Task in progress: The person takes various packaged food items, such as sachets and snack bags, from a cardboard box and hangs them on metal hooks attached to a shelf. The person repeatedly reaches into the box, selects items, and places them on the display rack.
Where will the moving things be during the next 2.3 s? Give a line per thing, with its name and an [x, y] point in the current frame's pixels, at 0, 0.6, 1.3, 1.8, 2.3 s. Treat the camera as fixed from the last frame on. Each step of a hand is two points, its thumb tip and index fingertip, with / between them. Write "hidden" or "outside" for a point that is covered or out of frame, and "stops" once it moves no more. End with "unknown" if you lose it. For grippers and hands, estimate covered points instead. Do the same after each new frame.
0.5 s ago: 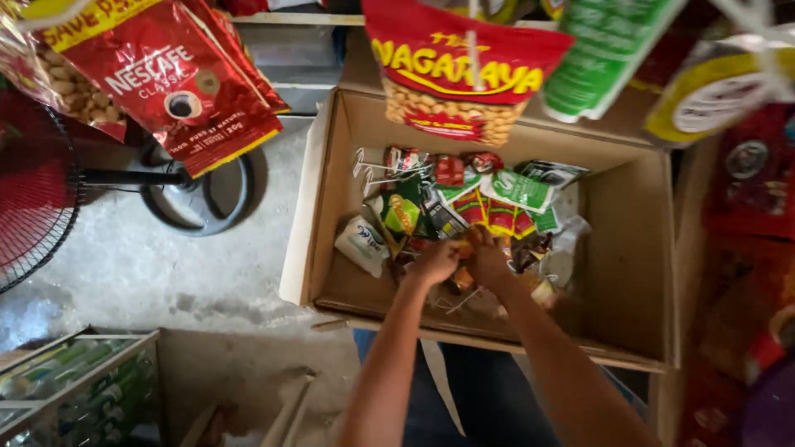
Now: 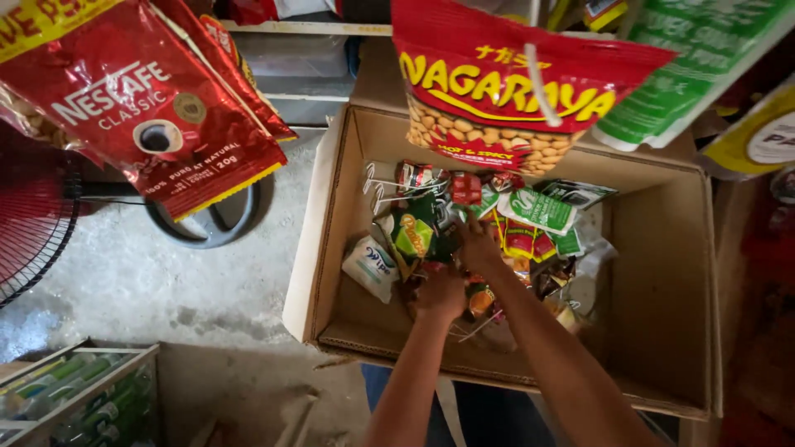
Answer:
green and white vinegar pouch: [476, 207] [494, 304] [634, 292] [637, 227] [638, 41]
left hand: [458, 283]/[450, 268] [494, 286]/[509, 278] [680, 247]/[669, 210] [704, 167]/[685, 140] [634, 202]/[562, 112]
right hand: [459, 252]/[455, 218] [529, 397]/[501, 377] [659, 313]/[663, 263] [662, 242]/[662, 207] [650, 90]/[658, 46]

